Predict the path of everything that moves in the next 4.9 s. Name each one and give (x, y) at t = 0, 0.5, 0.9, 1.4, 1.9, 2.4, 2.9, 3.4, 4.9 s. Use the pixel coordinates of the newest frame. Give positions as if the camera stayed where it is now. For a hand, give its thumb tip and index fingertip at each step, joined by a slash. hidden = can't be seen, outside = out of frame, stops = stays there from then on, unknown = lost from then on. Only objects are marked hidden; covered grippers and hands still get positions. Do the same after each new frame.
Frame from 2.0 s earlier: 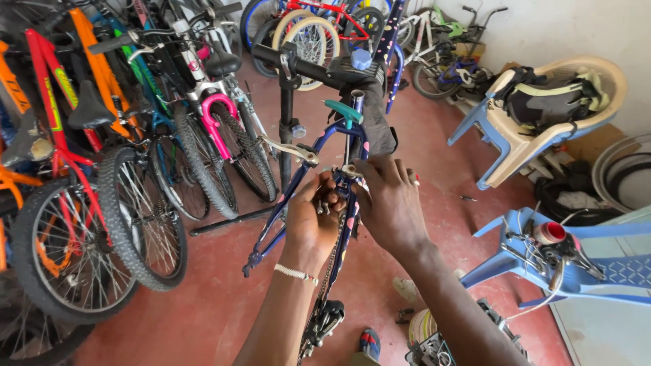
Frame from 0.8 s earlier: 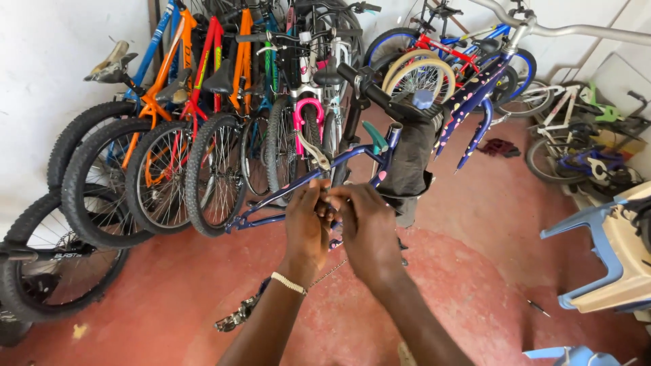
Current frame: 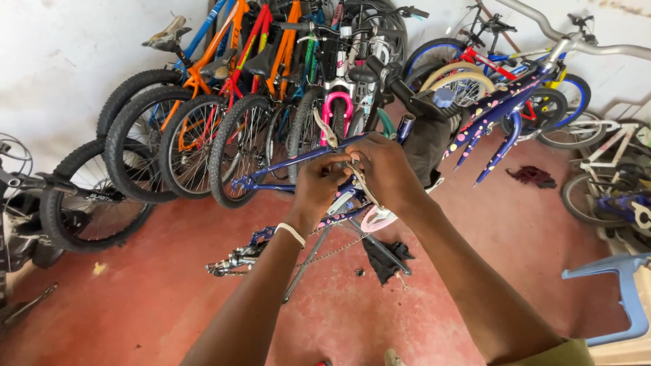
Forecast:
left hand: (349, 170)/(351, 160) (353, 163)/(352, 158) (350, 164)/(349, 160) (352, 166)/(352, 162) (350, 166)/(351, 161) (352, 165)/(352, 159) (350, 168)/(348, 166) (350, 170)/(346, 166) (335, 158)/(343, 156)
right hand: (356, 150)/(346, 149) (350, 154)/(347, 152) (351, 152)/(345, 150) (352, 153)/(348, 152) (357, 151)/(348, 149) (352, 155)/(352, 152) (345, 152)/(361, 158) (344, 152)/(366, 161) (354, 154)/(359, 156)

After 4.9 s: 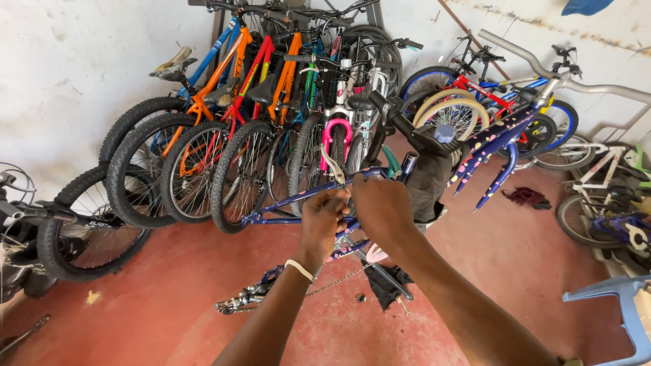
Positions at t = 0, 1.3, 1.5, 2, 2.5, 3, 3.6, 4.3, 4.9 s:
small metal bolt: hidden (331, 190) (349, 169) (340, 172) hidden hidden hidden hidden hidden
left hand: (343, 195)/(351, 194) (291, 171)/(338, 174) (306, 182)/(321, 181) (329, 187)/(330, 177) (333, 193)/(340, 174) (333, 193)/(335, 171) (329, 190)/(331, 174) stops
right hand: (363, 192)/(368, 194) (336, 194)/(334, 183) (355, 171)/(356, 165) (347, 170)/(342, 165) (344, 166)/(337, 165) (339, 162)/(343, 165) (334, 177)/(338, 158) (328, 168)/(346, 173) (333, 171)/(339, 169)

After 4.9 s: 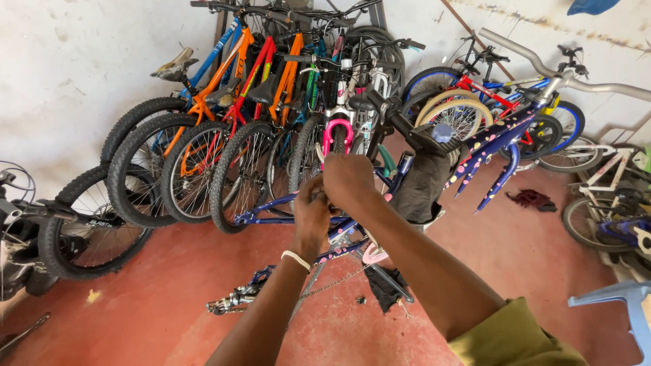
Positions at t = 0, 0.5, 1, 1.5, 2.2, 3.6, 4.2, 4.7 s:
teal T-handle hex key: (387, 159) (387, 159) (387, 159) (389, 151) (394, 138) (363, 184) (369, 190) (346, 172)
left hand: (324, 195)/(331, 175) (327, 193)/(326, 173) (325, 195)/(321, 176) (324, 191)/(323, 173) (336, 188)/(336, 181) (354, 195)/(356, 189) (357, 197)/(359, 184) (349, 190)/(360, 185)
right hand: (330, 172)/(336, 170) (327, 167)/(341, 175) (322, 172)/(345, 179) (362, 142)/(375, 143) (413, 113)/(403, 114) (370, 175)/(342, 172) (359, 186)/(344, 165) (361, 182)/(349, 173)

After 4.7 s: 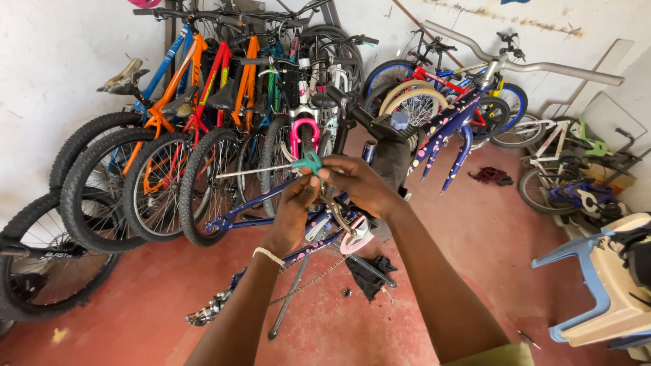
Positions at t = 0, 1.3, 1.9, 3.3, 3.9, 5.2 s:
teal T-handle hex key: (308, 163) (322, 158) (314, 174) (311, 163) (307, 163) (312, 174)
left hand: (314, 180)/(325, 175) (276, 166)/(315, 165) (255, 170)/(305, 165) (318, 191)/(324, 184) (319, 190)/(320, 189) (308, 186)/(315, 179)
right hand: (324, 170)/(312, 164) (301, 183)/(303, 174) (318, 183)/(310, 169) (319, 182)/(312, 174) (308, 184)/(308, 171) (310, 189)/(306, 176)

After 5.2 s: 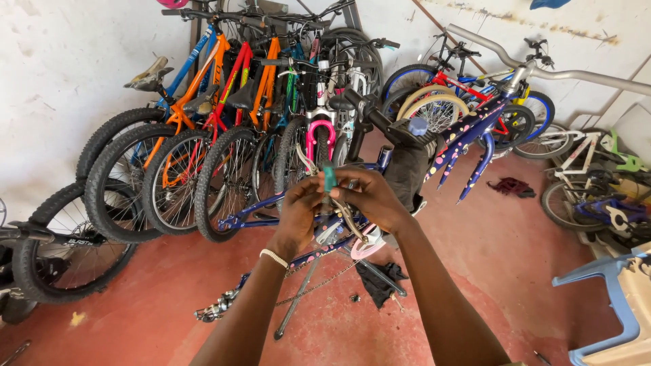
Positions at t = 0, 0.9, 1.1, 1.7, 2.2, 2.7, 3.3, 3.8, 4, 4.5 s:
teal T-handle hex key: (330, 177) (329, 174) (334, 167) (328, 175) (340, 167) (330, 172) (331, 178) (345, 171) (332, 179) (345, 171)
left hand: (325, 189)/(332, 182) (310, 186)/(315, 179) (309, 183)/(314, 175) stops
right hand: (327, 193)/(324, 179) (334, 190)/(329, 178) (334, 189)/(338, 176) (333, 189)/(330, 178) (331, 190)/(326, 180) (336, 192)/(332, 176) (332, 193)/(329, 178) (333, 194)/(340, 188) (325, 195)/(336, 180) (322, 196)/(336, 187)

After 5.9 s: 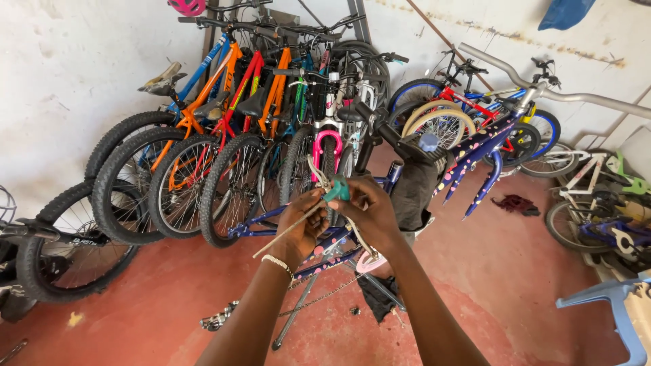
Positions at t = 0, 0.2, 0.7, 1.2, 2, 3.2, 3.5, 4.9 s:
teal T-handle hex key: (338, 191) (338, 191) (352, 182) (337, 188) (346, 184) (344, 193) (337, 181) (338, 183)
right hand: (330, 203)/(337, 186) (342, 206)/(339, 193) (332, 204)/(333, 193) (327, 205)/(344, 195) (338, 201)/(335, 191) (334, 202)/(344, 197) (332, 195)/(331, 195) (347, 195)/(339, 192)

